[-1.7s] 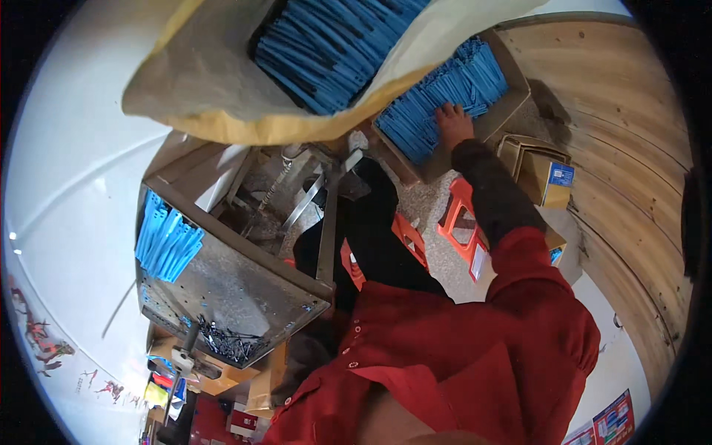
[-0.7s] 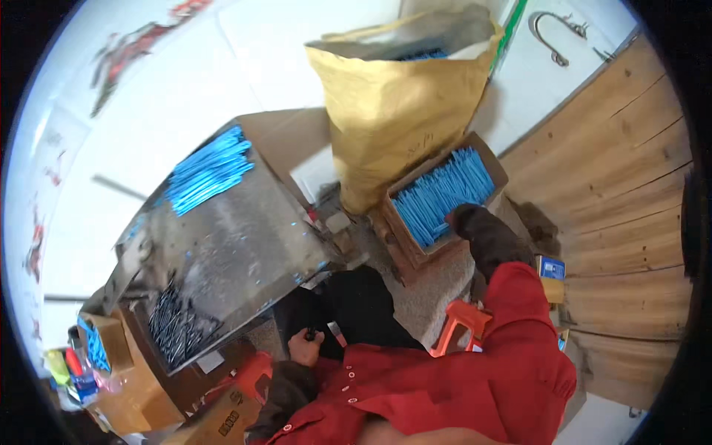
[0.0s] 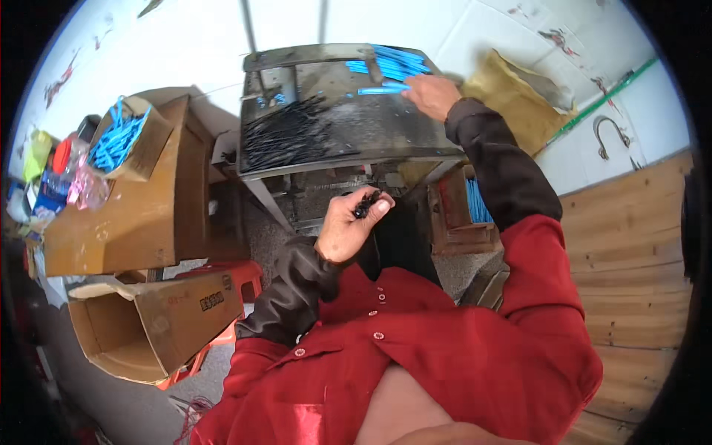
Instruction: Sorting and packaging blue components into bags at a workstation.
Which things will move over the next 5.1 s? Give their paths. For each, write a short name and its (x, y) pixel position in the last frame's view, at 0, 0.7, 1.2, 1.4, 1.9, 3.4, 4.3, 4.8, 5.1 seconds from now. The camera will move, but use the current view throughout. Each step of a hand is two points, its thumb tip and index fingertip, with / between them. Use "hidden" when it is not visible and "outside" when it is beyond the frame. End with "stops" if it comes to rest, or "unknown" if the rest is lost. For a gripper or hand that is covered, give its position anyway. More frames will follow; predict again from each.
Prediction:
bundle of thin black sticks: (366, 205) (314, 129) hidden hidden hidden (345, 102) (335, 85) stops
blue plastic strip: (395, 86) (388, 92) (397, 97) (405, 94) (407, 102) (394, 97) (403, 91) (411, 131) (411, 131)
left hand: (384, 206)/(388, 206) (337, 127)/(337, 128) (222, 166)/(288, 152) (135, 235)/(191, 209) unknown
right hand: (407, 94)/(411, 88) (387, 91)/(393, 82) (415, 104)/(416, 97) (427, 104)/(425, 93) (424, 133)/(416, 124) (403, 101)/(400, 98) (390, 78)/(391, 81) (398, 86)/(395, 82) (380, 77)/(383, 80)

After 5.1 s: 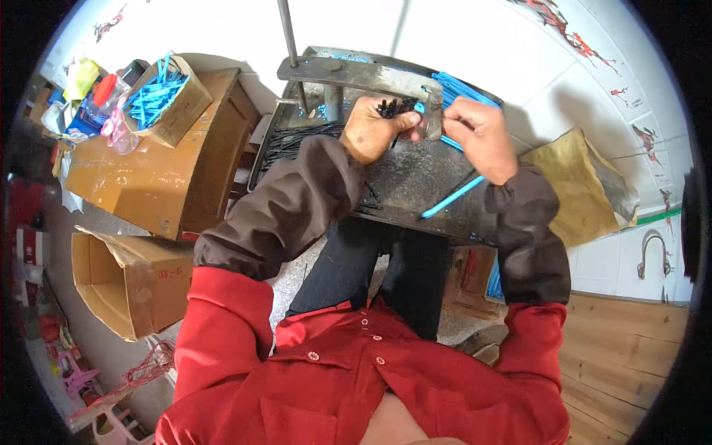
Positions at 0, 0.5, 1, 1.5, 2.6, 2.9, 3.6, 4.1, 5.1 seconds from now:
bundle of thin black sticks: (393, 109) (387, 113) (391, 110) (389, 115) (379, 110) (389, 112) (394, 117) (387, 110) (387, 109)
blue plastic strip: (445, 136) (458, 182) (458, 182) (458, 182) (458, 182) (458, 182) hidden hidden hidden
blue plastic strip: hidden (449, 131) (439, 119) (462, 171) (462, 171) (462, 171) hidden hidden hidden
blue plastic strip: hidden hidden hidden (449, 132) (448, 151) (448, 151) hidden hidden hidden
right hand: (443, 122)/(446, 127) (462, 141)/(459, 131) (450, 128)/(450, 127) (463, 140)/(462, 131) (464, 135)/(465, 132) (444, 125)/(442, 122) (445, 134)/(452, 125) (442, 131)/(440, 130) (454, 132)/(454, 127)

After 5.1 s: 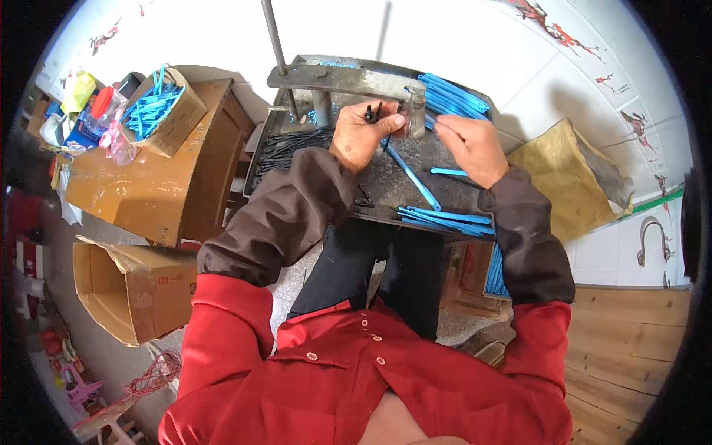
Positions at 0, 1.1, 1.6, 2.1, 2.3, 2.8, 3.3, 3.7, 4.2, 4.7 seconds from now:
bundle of thin black sticks: (374, 115) (370, 119) (371, 116) (372, 115) (387, 125) (385, 120) (385, 122) (382, 118) (395, 119) (382, 121)
blue plastic strip: hidden (436, 166) (436, 199) stops
blue plastic strip: hidden hidden (447, 169) (458, 185) (458, 185) (458, 185) (458, 185) (458, 185) (458, 185) hidden
blue plastic strip: hidden hidden hidden hidden (436, 122) (431, 119) (429, 122) (427, 119) (441, 159) hidden
right hand: (439, 132)/(440, 127) (425, 126)/(427, 134) (435, 133)/(433, 136) (451, 139)/(454, 141) (438, 127)/(439, 119) (426, 129)/(425, 132) (428, 124)/(429, 127) (426, 127)/(425, 132) (441, 133)/(442, 125) (438, 169)/(438, 167)

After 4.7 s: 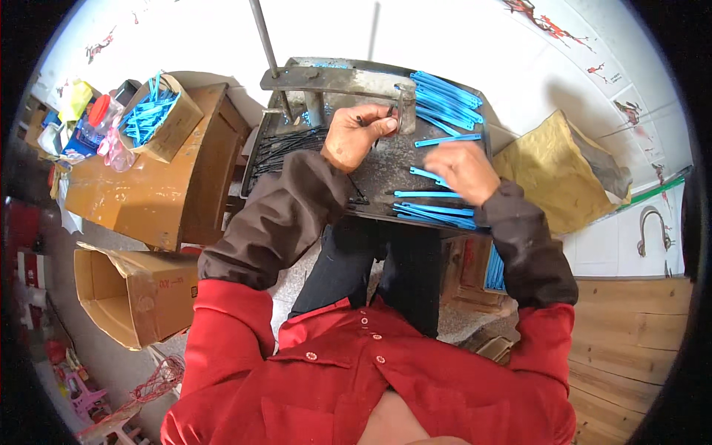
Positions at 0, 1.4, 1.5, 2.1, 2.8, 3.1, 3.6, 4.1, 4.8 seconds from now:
yellow woven sack: (565, 170) (565, 170) (565, 170) (565, 170) (565, 170) (565, 170) (561, 189) (563, 189) (556, 184)
left hand: (393, 124)/(398, 117) (391, 122)/(397, 114) (391, 121)/(397, 112) (378, 162)/(359, 110) (319, 161)/(300, 121) (399, 191)/(402, 159) (563, 117)/(541, 95) (541, 135)/(533, 138) (524, 116)/(533, 118)
right hand: (434, 164)/(433, 162) (443, 130)/(445, 123) (439, 130)/(441, 123) (455, 146)/(458, 146) (440, 183)/(445, 177) (595, 157)/(589, 161) (603, 185)/(597, 196) (599, 199)/(591, 199) (574, 219)/(575, 210)

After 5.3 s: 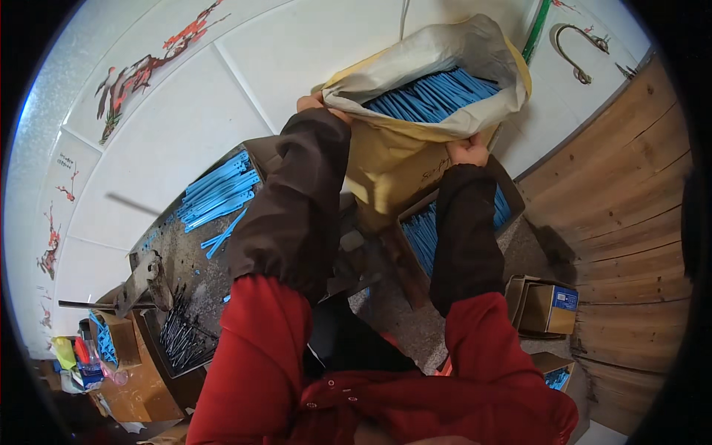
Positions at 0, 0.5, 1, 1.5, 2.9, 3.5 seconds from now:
left hand: (333, 91)/(337, 87) (356, 97)/(362, 119) (372, 120)/(381, 120) (343, 108)/(343, 107) (284, 319)/(278, 296) (210, 334)/(165, 303)
right hand: (476, 127)/(472, 115) (470, 137)/(462, 130) (445, 157)/(438, 142) (490, 136)/(489, 134) (394, 156)/(390, 144) (243, 215)/(231, 208)

